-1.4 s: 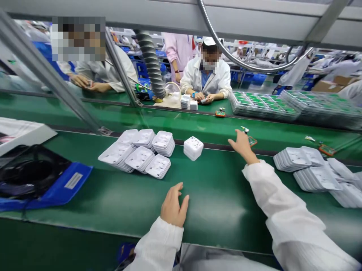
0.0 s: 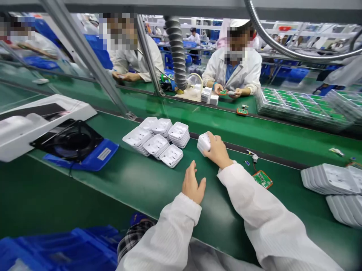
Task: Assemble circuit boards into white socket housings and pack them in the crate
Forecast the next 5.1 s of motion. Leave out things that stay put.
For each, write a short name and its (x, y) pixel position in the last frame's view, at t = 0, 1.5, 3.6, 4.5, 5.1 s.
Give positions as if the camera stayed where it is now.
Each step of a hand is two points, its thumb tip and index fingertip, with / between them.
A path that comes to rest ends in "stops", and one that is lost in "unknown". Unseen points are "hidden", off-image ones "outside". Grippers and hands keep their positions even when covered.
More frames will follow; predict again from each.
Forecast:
white socket housing stack: (204, 143) outside outside outside outside
left hand: (202, 179)/(194, 162) outside outside outside outside
right hand: (205, 151)/(208, 132) outside outside outside outside

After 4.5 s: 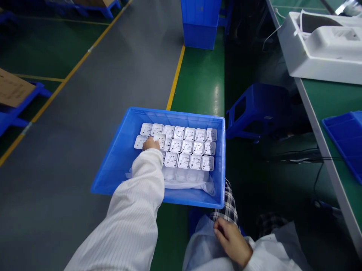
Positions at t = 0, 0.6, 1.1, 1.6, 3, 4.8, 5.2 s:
white socket housing stack: (159, 140) (158, 129) (164, 128) hidden hidden hidden hidden
left hand: (159, 140)/(154, 140) (166, 130)/(163, 129) (158, 128)/(157, 127) unknown
right hand: (216, 229)/(216, 232) (220, 228)/(220, 229) (221, 228)/(221, 230) (220, 229)/(219, 231) (221, 227)/(220, 227) (216, 221)/(216, 224) (217, 222)/(217, 224)

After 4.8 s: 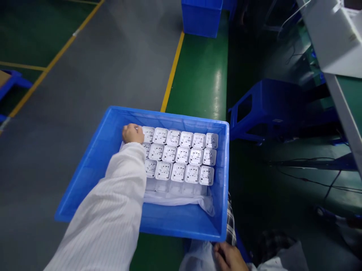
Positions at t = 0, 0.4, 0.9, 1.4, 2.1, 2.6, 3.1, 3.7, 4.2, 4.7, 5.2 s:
white socket housing stack: hidden hidden hidden (140, 151) (182, 192) (212, 219) outside outside stops
left hand: (141, 128)/(138, 127) (152, 132)/(150, 130) unknown
right hand: (215, 252)/(215, 255) (217, 254)/(217, 255) (218, 252)/(217, 257) (217, 252)/(216, 257) outside outside outside unknown

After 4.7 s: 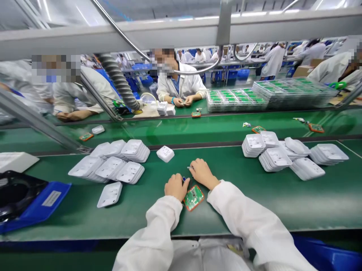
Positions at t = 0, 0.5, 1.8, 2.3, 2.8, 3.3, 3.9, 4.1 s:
orange-rimmed green circuit board: (193, 198) (185, 196) (184, 199) (185, 194) (196, 190) (195, 186) (194, 182) (193, 182)
orange-rimmed green circuit board: (259, 129) (259, 129) (259, 129) (259, 129) (259, 129) (259, 129) (259, 129) (209, 131)
white socket housing: (165, 153) (165, 153) (165, 153) (170, 152) (169, 159) (181, 178) stops
white socket housing: (165, 157) (165, 157) (165, 157) (167, 160) (169, 163) (165, 161) stops
left hand: (186, 179)/(183, 182) (184, 176)/(183, 175) (184, 179)/(184, 177) (175, 153)/(165, 147) (166, 167)/(166, 154) (178, 178)/(178, 166) (182, 169)/(180, 168) (180, 169)/(180, 169)
right hand: (191, 168)/(191, 168) (189, 172)/(188, 174) (187, 174)/(186, 175) (183, 172)/(189, 170) (190, 170)/(190, 170) (184, 171)/(181, 171) (198, 147)/(200, 143) (207, 135)/(214, 128)

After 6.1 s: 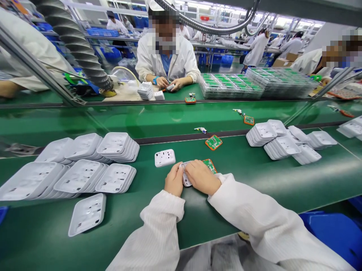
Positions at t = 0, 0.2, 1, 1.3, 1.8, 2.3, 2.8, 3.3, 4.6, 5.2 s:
orange-rimmed green circuit board: (209, 166) (209, 165) (213, 166) (214, 165) (196, 147) (180, 129) (157, 112) stops
orange-rimmed green circuit board: (249, 120) (249, 120) (249, 120) (249, 120) (249, 120) (249, 120) (208, 122) (201, 182) (203, 183) (198, 187)
white socket housing: (186, 175) (186, 175) (189, 175) (193, 178) (194, 178) (181, 113) (171, 109) stops
right hand: (187, 171)/(187, 173) (188, 170)/(188, 173) (188, 175)/(190, 174) (193, 181)/(198, 177) (194, 180)/(193, 171) (190, 121)/(194, 116) (207, 123)/(213, 122) (203, 167)/(207, 170) (195, 166)/(195, 166) (197, 167)/(196, 170)

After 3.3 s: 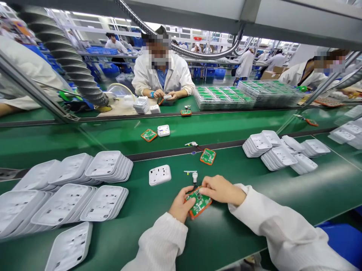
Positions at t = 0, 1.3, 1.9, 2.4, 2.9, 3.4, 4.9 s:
orange-rimmed green circuit board: (199, 202) (204, 204) (197, 209) (196, 208) (189, 209) (197, 208) (202, 181)
white socket housing: (159, 175) (159, 175) (159, 175) (159, 175) (162, 173) (163, 178) (179, 190)
left hand: (196, 195)/(193, 188) (188, 186)/(189, 177) (191, 189)/(187, 192) (189, 191)/(187, 197) (172, 184)/(169, 170) (154, 172)/(163, 165) (175, 181)/(176, 179)
right hand: (201, 184)/(204, 186) (192, 184)/(192, 183) (194, 185)/(193, 188) (193, 189)/(193, 192) (194, 174)/(197, 170) (187, 187)/(182, 184) (179, 193)/(180, 192)

